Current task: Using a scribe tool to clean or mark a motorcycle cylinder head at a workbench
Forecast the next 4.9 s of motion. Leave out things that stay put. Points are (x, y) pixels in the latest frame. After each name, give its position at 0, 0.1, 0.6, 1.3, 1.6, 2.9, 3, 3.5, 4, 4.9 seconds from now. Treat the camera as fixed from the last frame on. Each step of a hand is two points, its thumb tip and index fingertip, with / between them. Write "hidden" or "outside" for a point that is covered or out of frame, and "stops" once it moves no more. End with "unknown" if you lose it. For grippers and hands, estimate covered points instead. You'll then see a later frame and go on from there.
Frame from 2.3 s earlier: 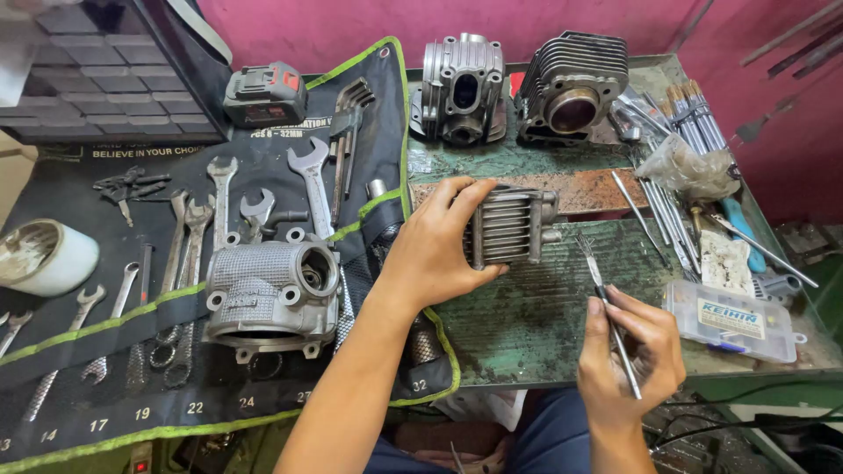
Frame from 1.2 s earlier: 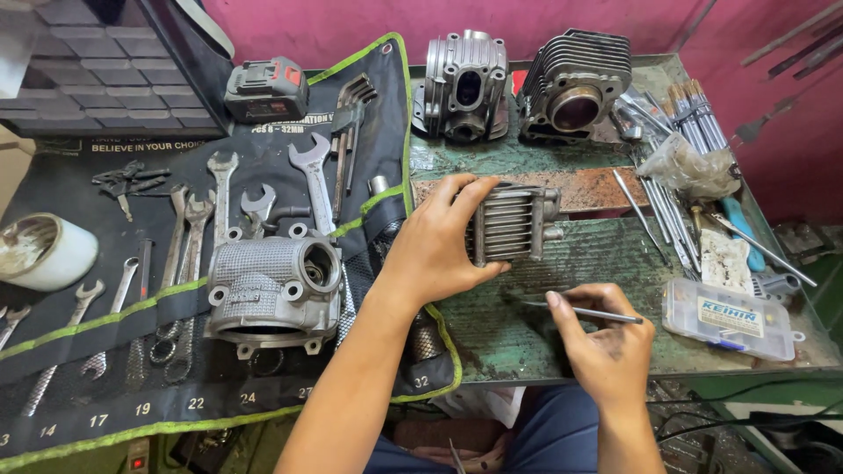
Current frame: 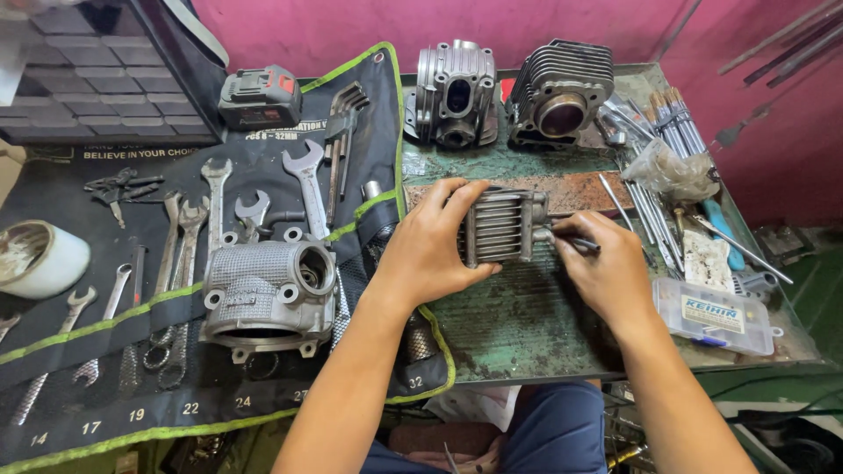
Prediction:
thin silver-handled brush tool: (574, 240) (575, 246) (645, 236) (657, 281) (653, 272) (669, 230) (651, 240) (647, 256) (632, 249) (590, 265)
right hand: (555, 242)/(553, 232) (557, 249)/(556, 239) (628, 224)/(640, 234) (637, 266)/(652, 277) (631, 257)/(644, 266) (664, 215)/(679, 221) (647, 227)/(665, 229) (634, 242)/(658, 247) (614, 237)/(636, 239) (565, 251)/(574, 257)

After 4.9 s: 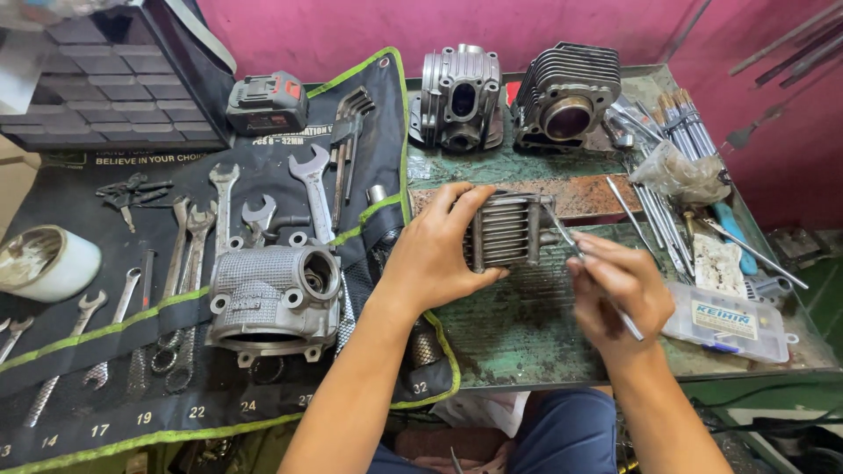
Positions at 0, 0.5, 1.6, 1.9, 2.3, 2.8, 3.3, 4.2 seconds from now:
thin silver-handled brush tool: (594, 271) (623, 272) (631, 267) (646, 261) (640, 276) (618, 296) (613, 295) (628, 284)
right hand: (568, 257)/(578, 263) (599, 251)/(610, 258) (609, 246)/(622, 249) (623, 234)/(634, 244) (620, 260)/(638, 264) (597, 286)/(613, 286) (592, 287)/(607, 285) (606, 269)/(623, 270)

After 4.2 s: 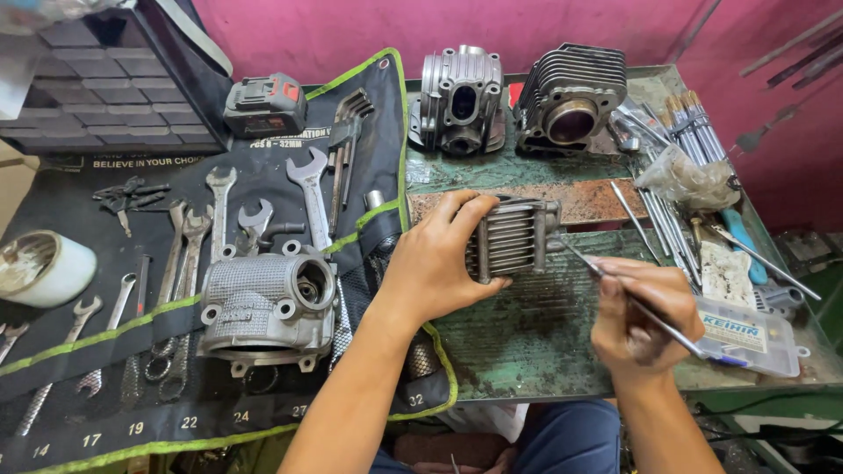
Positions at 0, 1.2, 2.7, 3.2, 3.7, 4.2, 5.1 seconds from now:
finned metal engine cylinder block: (510, 237) (509, 237) (509, 239) (490, 211) (501, 238) (502, 242) (509, 246)
thin silver-handled brush tool: (632, 298) (667, 290) (650, 296) (670, 292) (680, 298) (656, 293) (652, 270)
left hand: (503, 285)/(493, 203) (503, 286)/(493, 203) (470, 276)/(487, 207) (493, 254)/(450, 185) (506, 260)/(466, 204) (508, 263)/(469, 202) (509, 273)/(476, 207)
right hand: (610, 281)/(628, 284) (657, 271)/(676, 277) (639, 281)/(659, 281) (662, 273)/(684, 279) (673, 281)/(697, 285) (644, 285)/(672, 284) (633, 257)/(652, 264)

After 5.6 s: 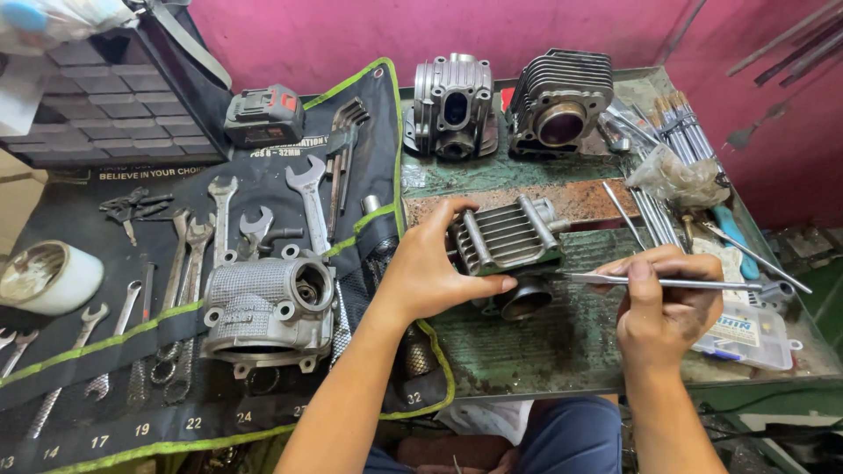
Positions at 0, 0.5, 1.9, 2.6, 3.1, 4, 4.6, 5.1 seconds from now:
finned metal engine cylinder block: (507, 253) (500, 242) (490, 231) (489, 226) (511, 221) (509, 265) (497, 238) (500, 243)
thin silver-handled brush tool: (659, 280) (637, 278) (634, 277) (624, 262) (642, 252) (606, 258) (653, 269) (639, 277)
left hand: (508, 285)/(479, 213) (506, 262)/(464, 205) (497, 242)/(450, 205) (505, 254)/(454, 207) (509, 263)/(491, 203) (519, 306)/(532, 215) (507, 277)/(496, 194) (502, 280)/(501, 202)
right hand: (641, 262)/(663, 270) (626, 262)/(648, 269) (622, 260)/(636, 269) (611, 248)/(620, 257) (620, 235)/(630, 244) (587, 247)/(600, 250) (655, 268)/(671, 259) (631, 265)/(645, 268)

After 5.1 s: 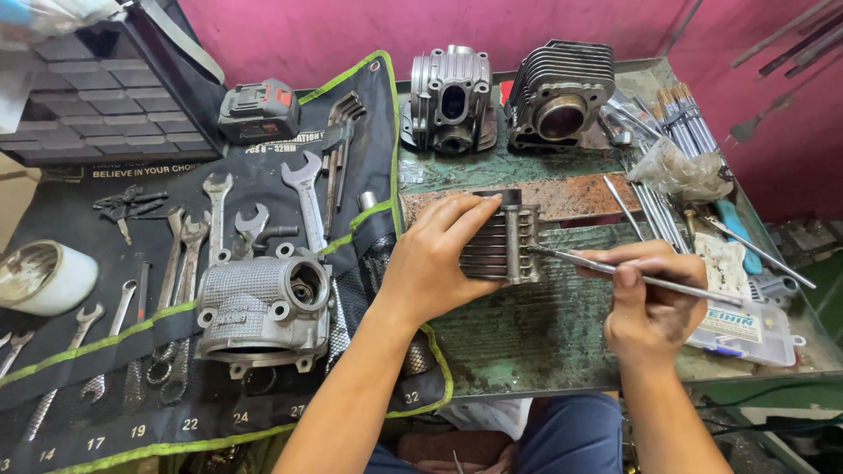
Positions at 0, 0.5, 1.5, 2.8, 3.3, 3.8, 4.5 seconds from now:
thin silver-handled brush tool: (636, 275) (658, 273) (654, 279) (645, 296) (640, 280) (629, 286) (644, 273)
left hand: (498, 278)/(496, 200) (496, 281)/(501, 203) (496, 284)/(511, 213) (492, 285)/(503, 203) (498, 276)/(494, 197) (499, 273)/(487, 194) (501, 267)/(481, 188)
right hand: (628, 263)/(643, 265) (658, 263)/(675, 264) (649, 274)/(668, 272) (640, 287)/(661, 288) (629, 273)/(647, 270) (622, 275)/(625, 276) (632, 259)/(651, 262)

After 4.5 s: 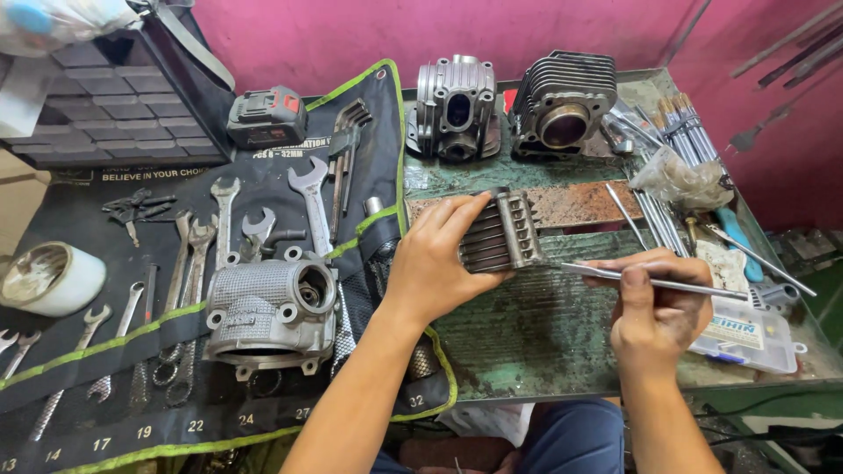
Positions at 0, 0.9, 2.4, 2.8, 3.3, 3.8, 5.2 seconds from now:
finned metal engine cylinder block: (495, 233) (487, 226) (478, 219) (478, 225) (504, 245) (498, 249) (503, 263)
thin silver-handled brush tool: (648, 280) (641, 297) (604, 284) (613, 281) (661, 283) (649, 282) (644, 279)
left hand: (506, 273)/(488, 195) (502, 265)/(474, 188) (495, 251)/(445, 165) (502, 242)/(457, 173) (492, 224)/(461, 184) (484, 225)/(452, 193) (511, 258)/(470, 202)
right hand: (636, 267)/(655, 270) (630, 290)/(640, 285) (578, 272)/(593, 275) (590, 265)/(606, 273) (655, 271)/(668, 276) (637, 268)/(651, 275) (631, 262)/(645, 274)

